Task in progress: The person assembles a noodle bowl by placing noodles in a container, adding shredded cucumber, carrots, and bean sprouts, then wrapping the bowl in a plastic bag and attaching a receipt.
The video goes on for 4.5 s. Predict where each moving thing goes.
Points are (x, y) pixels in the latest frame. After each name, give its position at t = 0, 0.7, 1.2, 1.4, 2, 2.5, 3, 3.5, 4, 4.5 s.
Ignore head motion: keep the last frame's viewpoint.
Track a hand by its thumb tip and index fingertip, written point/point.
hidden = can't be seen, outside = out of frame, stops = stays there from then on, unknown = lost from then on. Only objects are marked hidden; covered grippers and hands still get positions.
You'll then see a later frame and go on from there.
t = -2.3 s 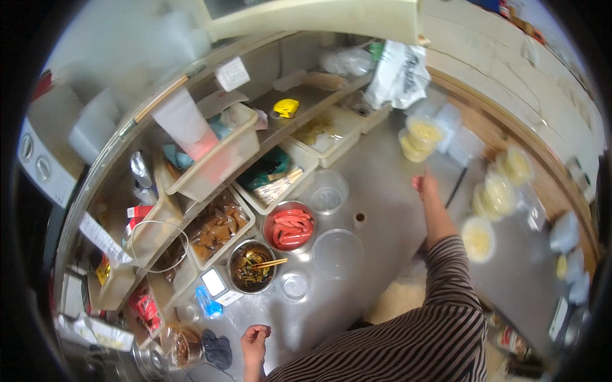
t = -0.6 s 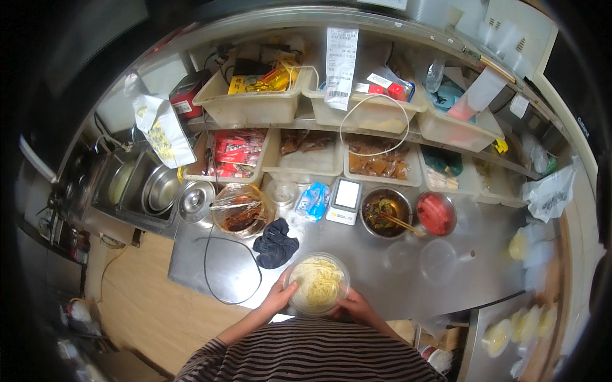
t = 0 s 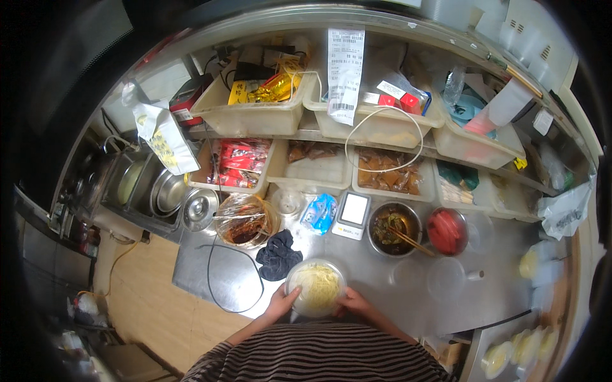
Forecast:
clear plastic bowl of noodles: (317, 287) (315, 284) (300, 286) (283, 294) (225, 370) outside outside outside stops
clear round plastic lid: (317, 286) (315, 282) (375, 265) (343, 267) (224, 303) hidden hidden hidden hidden hidden
left hand: (299, 288)/(297, 282) (281, 288)/(289, 279) (279, 300)/(277, 282) (268, 310)/(267, 295) (234, 381)/(228, 373) outside outside unknown
right hand: (334, 298)/(332, 291) (334, 297)/(329, 286) (389, 288)/(388, 271) (370, 299)/(365, 280) (250, 316)/(243, 309) outside outside unknown

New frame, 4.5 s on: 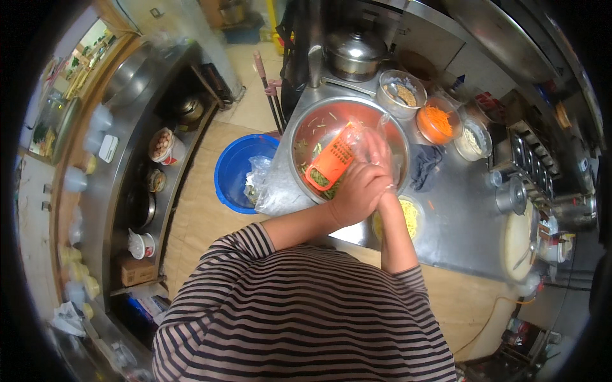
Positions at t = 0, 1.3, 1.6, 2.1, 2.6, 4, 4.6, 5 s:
orange plastic grater: (335, 158) (340, 150) (342, 148) (318, 120) (320, 124) (335, 140) (323, 138) (315, 139)
left hand: (381, 190)/(387, 181) (334, 158)/(334, 154) (325, 158)/(322, 150) (303, 124)/(305, 126) (303, 130)/(304, 132) (317, 141)/(317, 143) (305, 140)/(307, 142) (296, 142)/(299, 141)
right hand: (358, 155)/(365, 133) (408, 144)/(399, 134) (364, 157)/(366, 149) (326, 190)/(318, 174) (333, 192)/(326, 176) (407, 221)/(407, 210) (388, 187)/(388, 173) (316, 177)/(325, 177)

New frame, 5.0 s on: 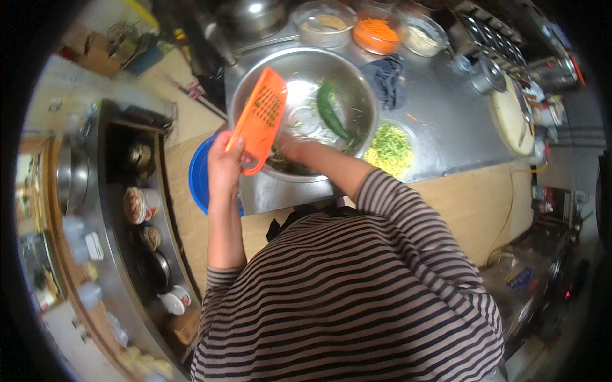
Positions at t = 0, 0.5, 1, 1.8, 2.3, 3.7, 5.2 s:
clear plastic bowl of noodles: (390, 150) (390, 150) (390, 150) (390, 150) (410, 149) (418, 121) (418, 121)
orange plastic grater: (259, 119) (264, 121) (278, 118) (297, 116) stops
left hand: (242, 135)/(245, 131) (246, 133)/(248, 134) (258, 127)/(260, 127) (308, 139)/(301, 139) (397, 156)/(395, 161) (415, 120)/(416, 101) (388, 149)/(391, 141)
right hand: (284, 150)/(293, 144) (375, 130)/(369, 117) (395, 157)/(394, 143) (435, 135)/(434, 129) (447, 102)/(443, 94) (424, 36)/(420, 32) (417, 44)/(412, 41)

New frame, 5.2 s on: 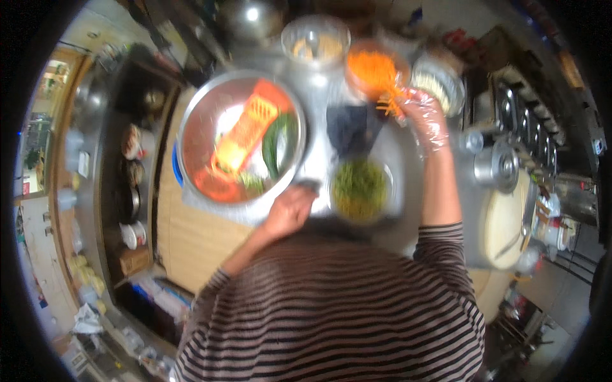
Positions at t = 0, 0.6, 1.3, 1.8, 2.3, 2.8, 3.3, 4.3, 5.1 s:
left hand: (308, 204)/(314, 197) (333, 207)/(338, 197) (338, 204)/(350, 198) (339, 213)/(349, 203) (320, 205)/(322, 198) (311, 210)/(313, 204) (317, 207)/(318, 201) (321, 210)/(324, 204) (316, 214)/(318, 208)
right hand: (397, 100)/(396, 93) (366, 208)/(361, 194) (373, 205)/(367, 193) (396, 172)/(395, 164) (371, 64)/(374, 61) (436, 104)/(442, 101) (447, 99)/(450, 95) (441, 161)/(445, 151) (389, 189)/(386, 182)

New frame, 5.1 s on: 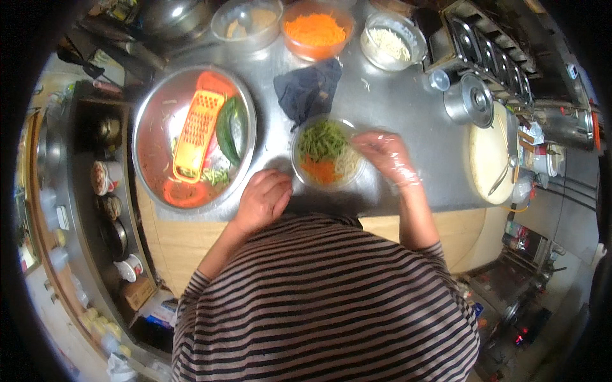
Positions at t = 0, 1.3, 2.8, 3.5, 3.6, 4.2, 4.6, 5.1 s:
left hand: (287, 192)/(288, 185) (296, 180)/(296, 175) (289, 205)/(290, 200) (293, 201)/(293, 197) (292, 200)/(294, 192) (298, 194)/(305, 177) (298, 193)/(304, 177) (292, 188)/(296, 179)
right hand: (358, 146)/(354, 140) (409, 35)/(410, 32) (359, 153)/(349, 141) (350, 148)/(343, 136) (351, 148)/(344, 137) (337, 148)/(338, 132) (351, 146)/(346, 136) (381, 142)/(378, 125)

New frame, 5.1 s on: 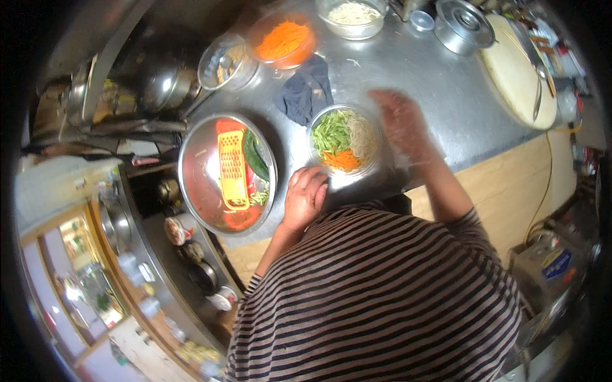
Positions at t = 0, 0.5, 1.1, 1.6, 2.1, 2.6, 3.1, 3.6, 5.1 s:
metal spoon: (225, 64) (225, 64) (225, 64) (225, 64) (227, 61) (235, 48) (255, 50) (242, 52) (355, 132)
left hand: (325, 186)/(324, 177) (334, 188)/(335, 180) (316, 191)/(316, 186) (311, 208)/(311, 202) (307, 217)/(305, 216) (309, 215)/(307, 207) (310, 215)/(307, 205) (310, 214)/(308, 205) (319, 210)/(316, 203)
right hand: (384, 111)/(372, 96) (367, 161)/(359, 155) (392, 76)/(386, 70) (227, 76)/(246, 68) (235, 63)/(240, 61) (243, 33)/(249, 32) (266, 34)/(268, 31) (252, 26)/(255, 25) (411, 143)/(404, 142)

